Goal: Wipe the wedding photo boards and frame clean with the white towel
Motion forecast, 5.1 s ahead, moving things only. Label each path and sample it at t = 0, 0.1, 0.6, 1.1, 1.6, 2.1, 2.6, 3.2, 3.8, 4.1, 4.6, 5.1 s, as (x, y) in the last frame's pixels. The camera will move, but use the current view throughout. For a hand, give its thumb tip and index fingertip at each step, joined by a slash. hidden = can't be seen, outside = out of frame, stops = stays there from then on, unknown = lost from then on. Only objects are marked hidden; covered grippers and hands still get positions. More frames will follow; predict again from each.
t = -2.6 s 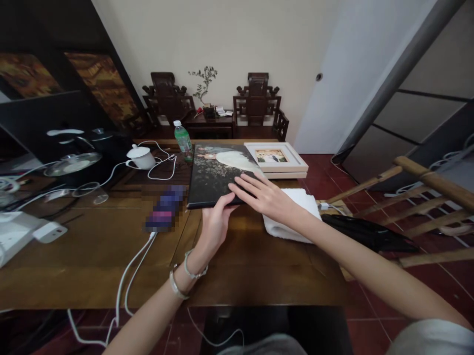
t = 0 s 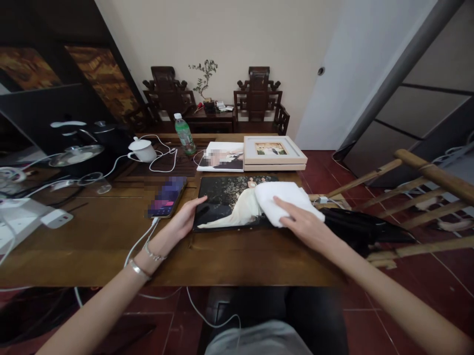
dark wedding photo board: hidden (241, 200) (250, 196) stops
folded white towel: (286, 203) (285, 206) (287, 202) (287, 202) (278, 180) (287, 217) (277, 180) (282, 195) (284, 207) (282, 195) (284, 209) (277, 178)
right hand: (290, 220)/(281, 224) (286, 228)/(272, 229) (297, 227)/(272, 222) (294, 227)/(273, 223) (281, 194)/(264, 187) (300, 244)/(276, 241) (280, 195)/(264, 188) (291, 218)/(271, 215) (294, 233)/(272, 229) (289, 216)/(270, 211) (292, 235)/(270, 230) (282, 189)/(266, 186)

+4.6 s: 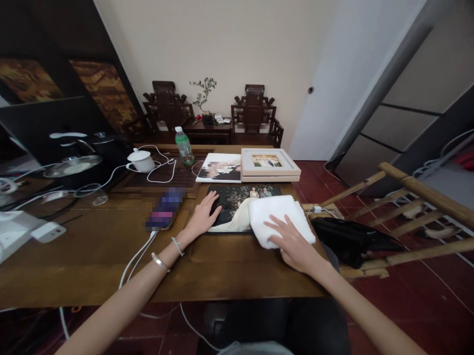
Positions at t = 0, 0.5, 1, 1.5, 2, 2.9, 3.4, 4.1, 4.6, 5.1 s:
folded white towel: (280, 220) (273, 190) (283, 229) (270, 190) (276, 230) (260, 226) (247, 191) (251, 224) (245, 191) (249, 226)
right hand: (288, 245)/(267, 241) (278, 200)/(263, 197) (295, 256)/(274, 253) (274, 203)/(259, 199) (283, 258)/(262, 255) (267, 253)/(245, 248) (246, 201)/(231, 197) (255, 250)/(233, 245) (242, 204)/(228, 198) (251, 252)/(230, 247)

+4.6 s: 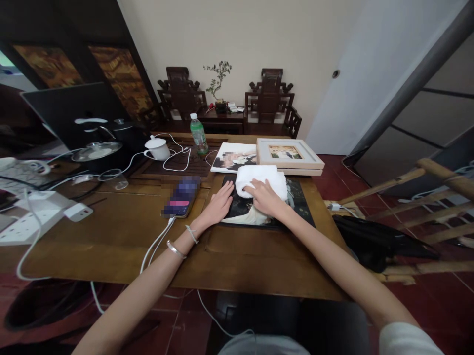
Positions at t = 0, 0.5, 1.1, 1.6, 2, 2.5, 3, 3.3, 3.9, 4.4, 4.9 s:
folded white towel: (262, 183) (267, 220) (249, 201) (269, 193) (245, 179) (270, 185) (300, 212) (298, 204) (302, 205) (299, 192) (306, 210)
left hand: (232, 197)/(237, 185) (232, 197)/(236, 186) (221, 185)/(227, 175) (236, 199)/(239, 189) stops
right hand: (259, 197)/(244, 190) (269, 248)/(247, 240) (248, 224)/(230, 222) (269, 211)/(252, 203) (240, 187)/(227, 183) (272, 199)/(255, 193) (308, 239)/(285, 232) (309, 228)/(289, 223) (311, 229)/(293, 224) (309, 210)/(293, 206) (316, 235)/(297, 231)

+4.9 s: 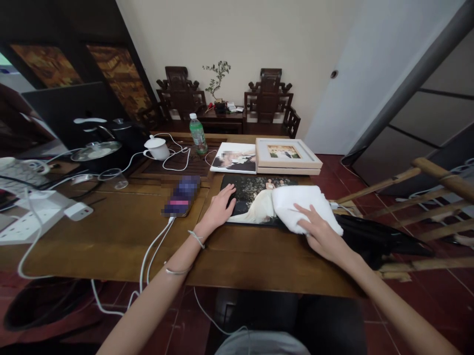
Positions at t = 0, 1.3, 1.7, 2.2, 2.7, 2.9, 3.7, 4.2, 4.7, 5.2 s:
folded white towel: (304, 208) (299, 206) (292, 187) (298, 212) (295, 194) (301, 219) (296, 194) (301, 207) (292, 185) (301, 214)
right hand: (313, 233)/(295, 229) (309, 231)/(289, 226) (296, 206)/(279, 198) (308, 239)/(285, 233) (300, 216)/(280, 208) (311, 247)/(288, 243) (304, 215)/(286, 208) (313, 231)/(294, 228) (300, 204)/(282, 198) (316, 241)/(296, 240)

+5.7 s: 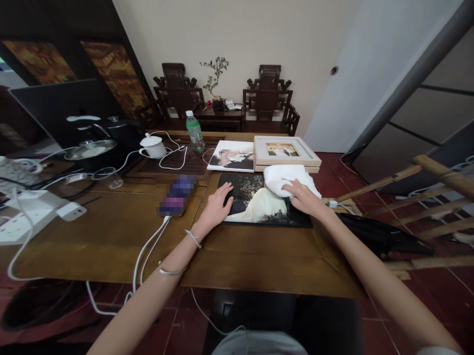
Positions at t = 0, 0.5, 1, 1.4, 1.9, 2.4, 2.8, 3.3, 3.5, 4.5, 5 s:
folded white towel: (290, 182) (301, 223) (290, 183) (299, 213) (285, 189) (286, 201) (284, 204) (272, 184) (274, 205) (265, 204) (263, 189)
right hand: (297, 199)/(279, 193) (317, 254)/(295, 253) (297, 198)/(278, 192) (310, 241)/(290, 239) (290, 207)/(272, 201) (293, 225)/(272, 220) (294, 228)/(272, 223) (274, 202)/(256, 193) (278, 230)/(256, 223) (267, 227)/(246, 221) (262, 207)/(243, 201)

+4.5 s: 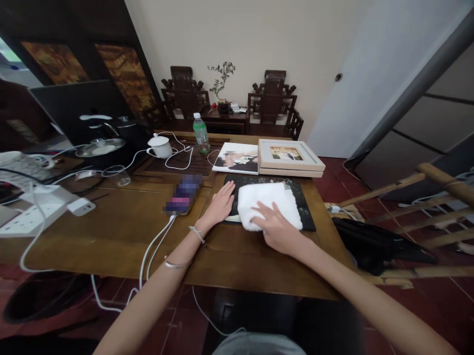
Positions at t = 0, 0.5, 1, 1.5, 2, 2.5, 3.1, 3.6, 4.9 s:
folded white towel: (268, 206) (267, 191) (251, 212) (266, 187) (259, 183) (303, 215) (294, 184) (305, 218) (287, 213)
left hand: (234, 195)/(238, 185) (234, 194)/(238, 184) (227, 186)/(232, 176) (236, 195)/(238, 187) stops
right hand: (270, 229)/(250, 223) (266, 209)/(247, 202) (261, 235)/(240, 240) (263, 198)/(247, 192) (257, 189)/(243, 184) (312, 241)/(292, 235) (299, 194)/(285, 192) (316, 244)/(295, 239) (293, 239)/(271, 235)

